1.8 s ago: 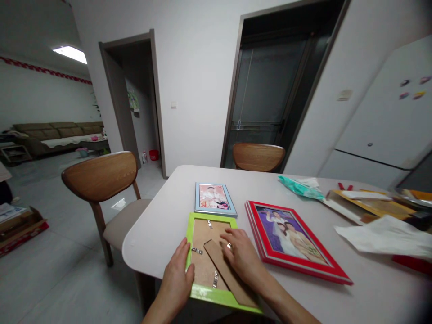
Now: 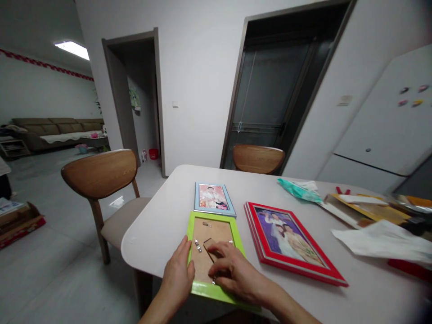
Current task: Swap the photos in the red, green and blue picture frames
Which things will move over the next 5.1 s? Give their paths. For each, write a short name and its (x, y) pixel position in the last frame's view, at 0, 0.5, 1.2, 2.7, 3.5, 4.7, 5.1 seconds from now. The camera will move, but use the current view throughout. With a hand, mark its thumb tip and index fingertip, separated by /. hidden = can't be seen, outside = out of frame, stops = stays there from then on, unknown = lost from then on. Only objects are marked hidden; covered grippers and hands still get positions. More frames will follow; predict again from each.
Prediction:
brown backing board of green frame: (216, 254) (217, 251) (168, 240) (160, 237) stops
photo of girl in yellow dress: hidden hidden (217, 252) (185, 246) (186, 239) (223, 250) (220, 246)
left hand: (188, 261)/(192, 241) (190, 260)/(191, 240) (162, 239)/(164, 232) (164, 259)/(162, 240) (178, 271)/(191, 243) (207, 275)/(208, 255) (209, 273)/(211, 254)
right hand: (218, 281)/(210, 277) (219, 264)/(212, 248) (234, 249)/(232, 235) (241, 251)/(238, 241) (198, 238)/(201, 216) (238, 237)/(235, 224) (232, 237)/(230, 226)

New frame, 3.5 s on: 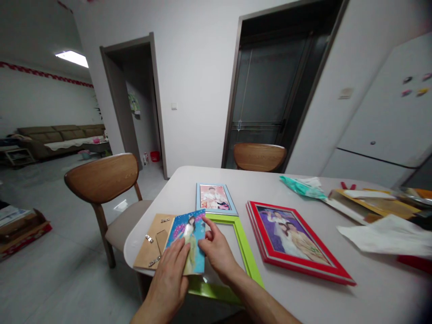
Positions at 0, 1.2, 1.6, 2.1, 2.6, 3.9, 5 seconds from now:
brown backing board of green frame: (157, 241) (157, 241) (157, 241) (157, 241) (165, 241) (217, 249) (216, 250)
photo of girl in yellow dress: (187, 241) (224, 251) (221, 247) (218, 248) (221, 247) hidden hidden
left hand: (179, 273)/(192, 245) (209, 276)/(210, 256) (211, 275)/(212, 255) (211, 263)/(214, 250) (151, 272)/(155, 249) (217, 298)/(215, 277) (213, 299)/(211, 281)
right hand: (199, 240)/(201, 217) (240, 237)/(237, 224) (233, 237)/(231, 226) (228, 258)/(226, 240) (190, 262)/(189, 248) (232, 271)/(223, 263) (237, 248)/(232, 248)

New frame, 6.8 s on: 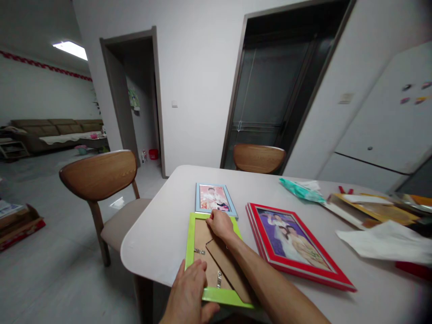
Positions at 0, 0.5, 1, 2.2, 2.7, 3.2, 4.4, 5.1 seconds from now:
green picture frame: (219, 257) (221, 253) (250, 239) (299, 234) (290, 237) stops
photo of girl in yellow dress: hidden hidden (244, 237) (292, 233) stops
blue picture frame: (215, 200) (215, 200) (215, 200) (220, 210) (224, 256) (203, 254) stops
pink portrait photo with cream printed back: (215, 199) (215, 199) (215, 199) (218, 208) (220, 248) hidden hidden hidden
left hand: (210, 310)/(211, 274) (208, 300)/(211, 279) (245, 273)/(216, 234) (222, 248)/(217, 228) (213, 293)/(215, 281) (190, 269)/(176, 250) (194, 273)/(198, 267) (194, 295)/(197, 271)
right hand: (210, 219)/(211, 219) (247, 229)/(242, 225) (269, 245)/(256, 229) (279, 256)/(273, 241) (251, 258)/(244, 242) (207, 258)/(203, 241) (195, 248)/(193, 247) (206, 225)/(202, 223)

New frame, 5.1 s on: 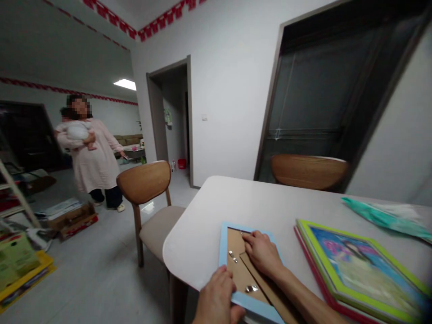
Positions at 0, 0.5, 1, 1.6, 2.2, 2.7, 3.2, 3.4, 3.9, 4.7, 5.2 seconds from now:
blue picture frame: (254, 272) (254, 272) (254, 272) (254, 272) (254, 272) (270, 269) (269, 278) (268, 283) (270, 279) stops
brown backing board of blue frame: (252, 269) (252, 269) (252, 269) (258, 266) (208, 248) stops
pink portrait photo with cream printed back: hidden hidden hidden hidden (258, 269) (261, 265) (231, 252) (218, 258) (223, 261) (271, 275) (271, 279)
left hand: (241, 317)/(243, 290) (237, 311)/(241, 291) (238, 309)/(239, 283) (240, 309)/(241, 280) (189, 251)/(186, 241) (221, 267)/(216, 244) (225, 262)/(221, 239) (202, 266)/(199, 250) (210, 298)/(219, 268) (242, 279)/(233, 255) (256, 311)/(253, 284)
right hand: (249, 241)/(244, 238) (247, 237)/(243, 233) (282, 267)/(270, 261) (267, 281)/(258, 261) (279, 270)/(277, 254) (292, 266)/(289, 248) (292, 273)/(290, 251) (293, 281)/(288, 261) (244, 267)/(242, 242) (285, 260)/(278, 245) (280, 261)/(269, 249)

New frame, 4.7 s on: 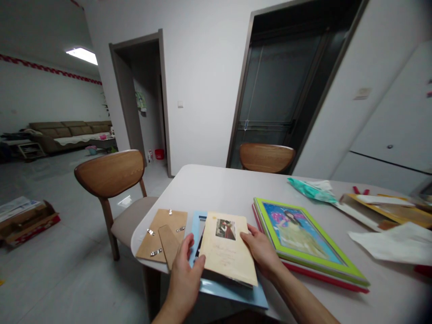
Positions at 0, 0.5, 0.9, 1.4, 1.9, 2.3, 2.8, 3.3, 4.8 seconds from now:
brown backing board of blue frame: (164, 236) (164, 236) (164, 236) (164, 236) (164, 236) (164, 236) (164, 236) (164, 240) (221, 245)
left hand: (202, 256)/(196, 237) (213, 280)/(213, 258) (210, 275)/(215, 263) (208, 271)/(215, 275) (205, 297)/(210, 273) (197, 292)/(209, 277) (178, 275)/(186, 249) (152, 260)/(153, 246) (216, 290)/(216, 273)
right hand: (239, 233)/(235, 221) (235, 235)/(229, 226) (229, 232)/(228, 229) (228, 238)/(233, 225) (206, 248)/(203, 245) (204, 248)/(202, 246) (202, 245)/(197, 240) (166, 257)/(167, 233) (230, 277)/(219, 270)

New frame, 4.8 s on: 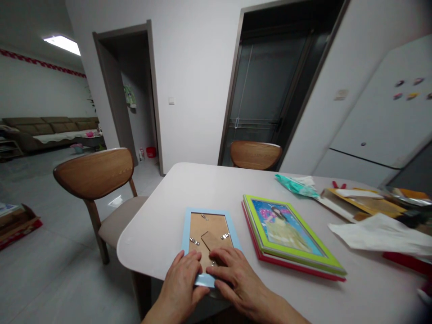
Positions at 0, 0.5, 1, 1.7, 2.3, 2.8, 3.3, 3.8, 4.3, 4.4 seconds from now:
green picture frame: (286, 229) (286, 229) (286, 229) (286, 229) (286, 229) (286, 229) (286, 229) (255, 220) (218, 199) (218, 200)
blue picture frame: (211, 247) (211, 247) (211, 247) (211, 247) (209, 249) (241, 230) (292, 222) (255, 212) (217, 192) (217, 194)
pink portrait photo with cream printed back: hidden hidden hidden hidden hidden (242, 229) (289, 220) (254, 209) (217, 191) (217, 192)
red picture frame with photo: (286, 240) (286, 240) (286, 240) (286, 240) (286, 240) (286, 240) (286, 240) (255, 228) (217, 205) (218, 207)
left hand: (205, 291)/(204, 274) (203, 290)/(204, 275) (201, 293)/(206, 278) (200, 295)/(204, 277) (198, 292)/(200, 272) (243, 261)/(218, 229) (275, 248)/(266, 230) (235, 239)/(227, 217) (199, 215)/(200, 203) (197, 212)/(195, 200)
right hand: (218, 278)/(207, 271) (230, 241)/(226, 244) (196, 245)/(192, 249) (204, 217)/(203, 220) (214, 209)/(213, 211) (246, 230)/(236, 220) (312, 219)/(306, 210) (279, 224)/(270, 216) (238, 198)/(239, 192) (239, 199)/(241, 190)

